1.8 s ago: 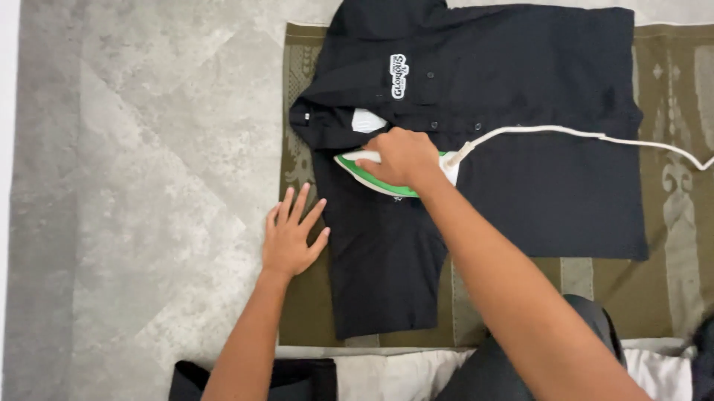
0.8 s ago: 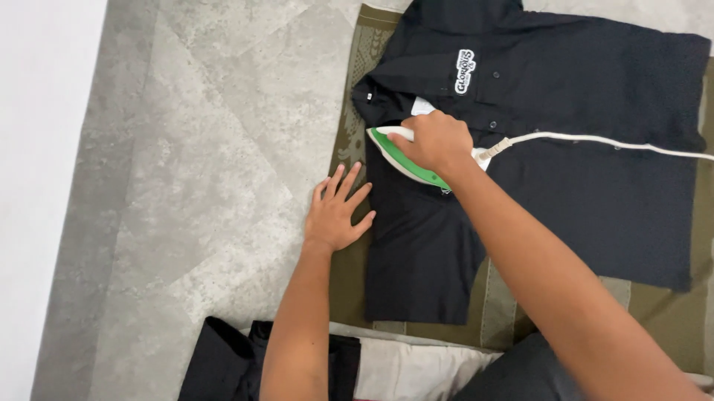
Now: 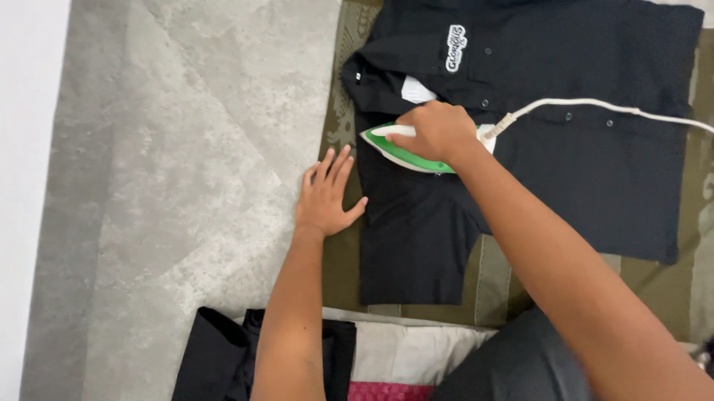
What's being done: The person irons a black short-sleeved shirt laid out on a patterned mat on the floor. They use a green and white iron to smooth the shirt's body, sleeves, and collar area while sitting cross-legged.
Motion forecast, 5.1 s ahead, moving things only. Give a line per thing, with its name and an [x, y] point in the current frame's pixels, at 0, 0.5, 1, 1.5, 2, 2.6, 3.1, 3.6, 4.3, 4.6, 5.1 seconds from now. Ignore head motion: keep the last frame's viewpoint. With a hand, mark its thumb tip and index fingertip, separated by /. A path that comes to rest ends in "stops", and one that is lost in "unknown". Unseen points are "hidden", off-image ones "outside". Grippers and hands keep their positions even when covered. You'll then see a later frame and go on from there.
green and white iron: [426, 149] [431, 150] [424, 151] [422, 151] [417, 145] [416, 144] [411, 142] [423, 156] [477, 174] [451, 153] [450, 170]
right hand: [391, 137]/[398, 126] [401, 133]/[410, 124] [390, 135]/[403, 127] [393, 132]/[411, 128] [386, 126]/[407, 121] [383, 125]/[407, 120] [373, 127]/[395, 122] [387, 150]/[406, 138] [442, 164]/[464, 152] [416, 140]/[443, 133] [415, 166]/[439, 156]

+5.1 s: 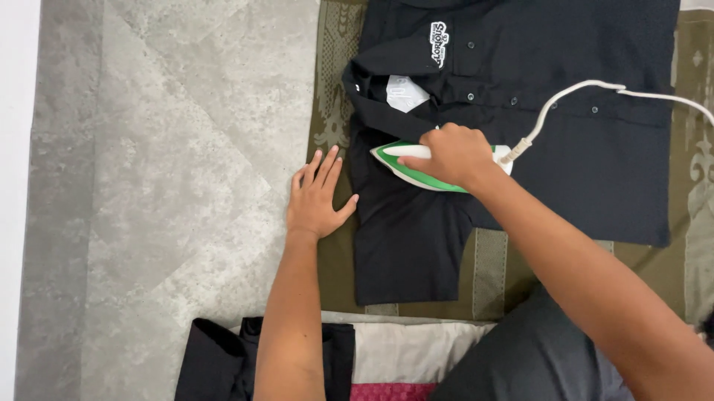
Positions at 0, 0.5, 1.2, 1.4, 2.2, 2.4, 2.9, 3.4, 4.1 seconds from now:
green and white iron: [441, 166] [453, 164] [483, 159] [478, 159] [495, 170] [517, 172] [561, 201] [519, 261] [511, 277]
right hand: [405, 164]/[430, 152] [426, 181]/[442, 165] [451, 161]/[467, 147] [443, 163]/[458, 153] [457, 162]/[475, 154] [495, 173]/[507, 165] [626, 179]/[597, 207] [568, 242]/[565, 262] [556, 190]/[551, 190]

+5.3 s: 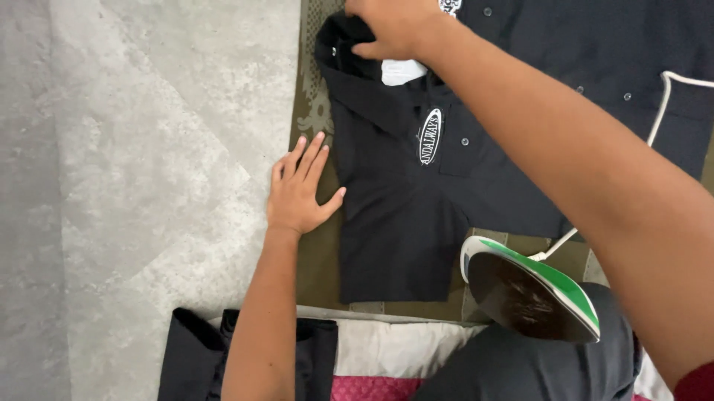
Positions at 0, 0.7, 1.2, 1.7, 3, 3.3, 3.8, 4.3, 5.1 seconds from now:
green and white iron: [529, 290] [529, 290] [529, 290] [529, 290] [436, 215] [444, 176] [433, 161] [438, 157] [439, 157]
black short-sleeved button shirt: [519, 111] [528, 102] [530, 117] [530, 117] [530, 117] [530, 117] [530, 117] [531, 111] [541, 118]
left hand: [341, 189]/[325, 146] [344, 192]/[326, 148] [349, 188]/[348, 151] [359, 186]/[358, 150] [349, 187]/[339, 153] [348, 187]/[340, 153] [344, 198]/[333, 165] [447, 307]/[438, 293] [409, 283]/[393, 277]
right hand: [350, 49]/[353, 26] [344, 82]/[339, 70] [576, 216]/[539, 199] [603, 310]/[575, 269] [423, 206]/[420, 180] [427, 171]/[417, 147] [413, 155]/[405, 131] [422, 151]/[418, 136] [419, 149]/[411, 128]

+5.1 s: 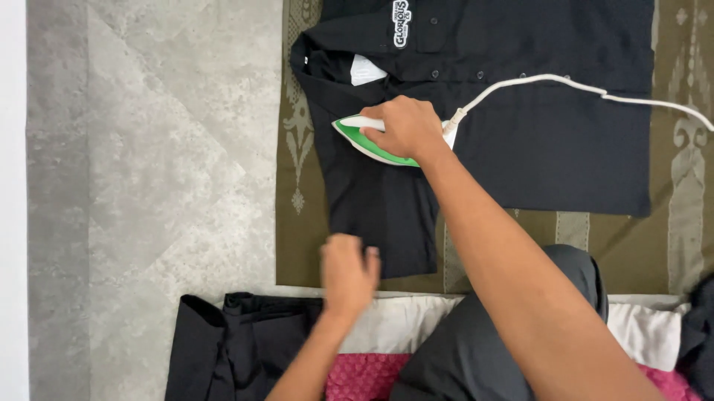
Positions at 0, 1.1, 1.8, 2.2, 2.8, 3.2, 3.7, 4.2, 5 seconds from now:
green and white iron: [394, 140] [395, 136] [395, 135] [423, 144] [400, 213] [386, 208] [383, 209] [391, 220] [392, 222]
black short-sleeved button shirt: [474, 96] [477, 92] [451, 110] stops
left hand: [375, 253]/[361, 249] [335, 218]/[331, 227] [326, 232]/[335, 211] [328, 231]/[333, 207] [333, 235]/[331, 200] [334, 236]/[322, 196] [335, 242]/[319, 195] [336, 243]/[319, 193] [337, 249]/[319, 194]
right hand: [369, 130]/[362, 115] [366, 127]/[371, 115] [369, 130]/[365, 114] [397, 136]/[397, 120] [380, 200]/[387, 183] [361, 198]/[368, 180] [357, 203]/[359, 186] [365, 218]/[366, 201] [365, 229]/[363, 211]

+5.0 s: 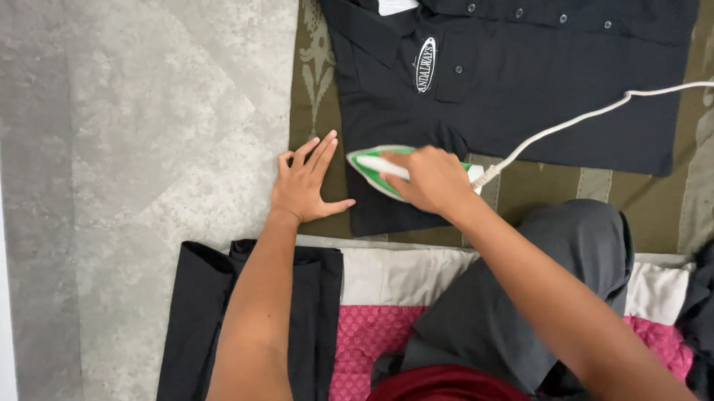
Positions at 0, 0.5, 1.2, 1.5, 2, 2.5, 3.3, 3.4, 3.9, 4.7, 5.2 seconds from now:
green and white iron: [413, 175] [420, 197] [417, 205] [426, 211] [429, 208] [430, 196] [445, 187] [447, 178] [425, 147] [404, 144] [393, 135]
left hand: [352, 203]/[336, 142] [335, 183]/[348, 153] [330, 178]/[349, 153] stops
right hand: [390, 180]/[386, 162] [398, 209]/[389, 192] [391, 225]/[382, 208] [402, 232]/[392, 216] [405, 228]/[393, 212] [407, 207]/[398, 188] [436, 163]/[450, 148] [437, 156]/[451, 140] [408, 133]/[413, 114] [382, 138]/[386, 122] [372, 126]/[377, 110]

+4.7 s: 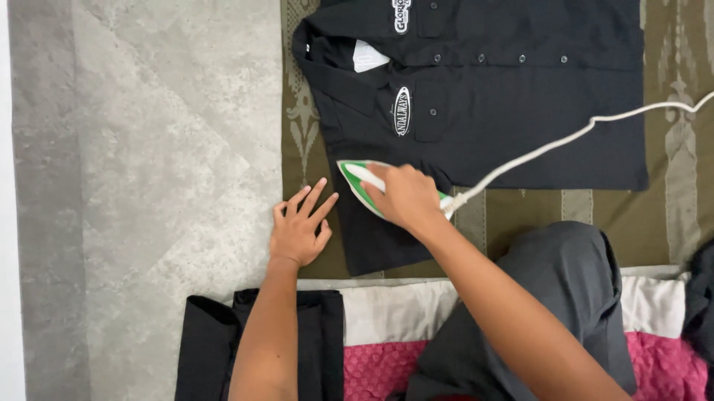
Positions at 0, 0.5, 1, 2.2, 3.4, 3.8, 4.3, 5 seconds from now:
green and white iron: [389, 190] [378, 183] [396, 208] [390, 206] [386, 187] [397, 203] [400, 206] [404, 218]
left hand: [324, 220]/[339, 194] [325, 222]/[338, 197] [326, 222]/[339, 197] [326, 223]/[337, 196] [327, 220]/[336, 197] [328, 222]/[329, 195] [325, 225]/[317, 188] [321, 226]/[318, 189]
right hand: [368, 187]/[371, 171] [357, 178]/[362, 161] [376, 201]/[382, 186] [370, 194]/[379, 178] [364, 181]/[368, 167] [374, 201]/[375, 186] [376, 213]/[372, 198] [382, 243]/[373, 230]

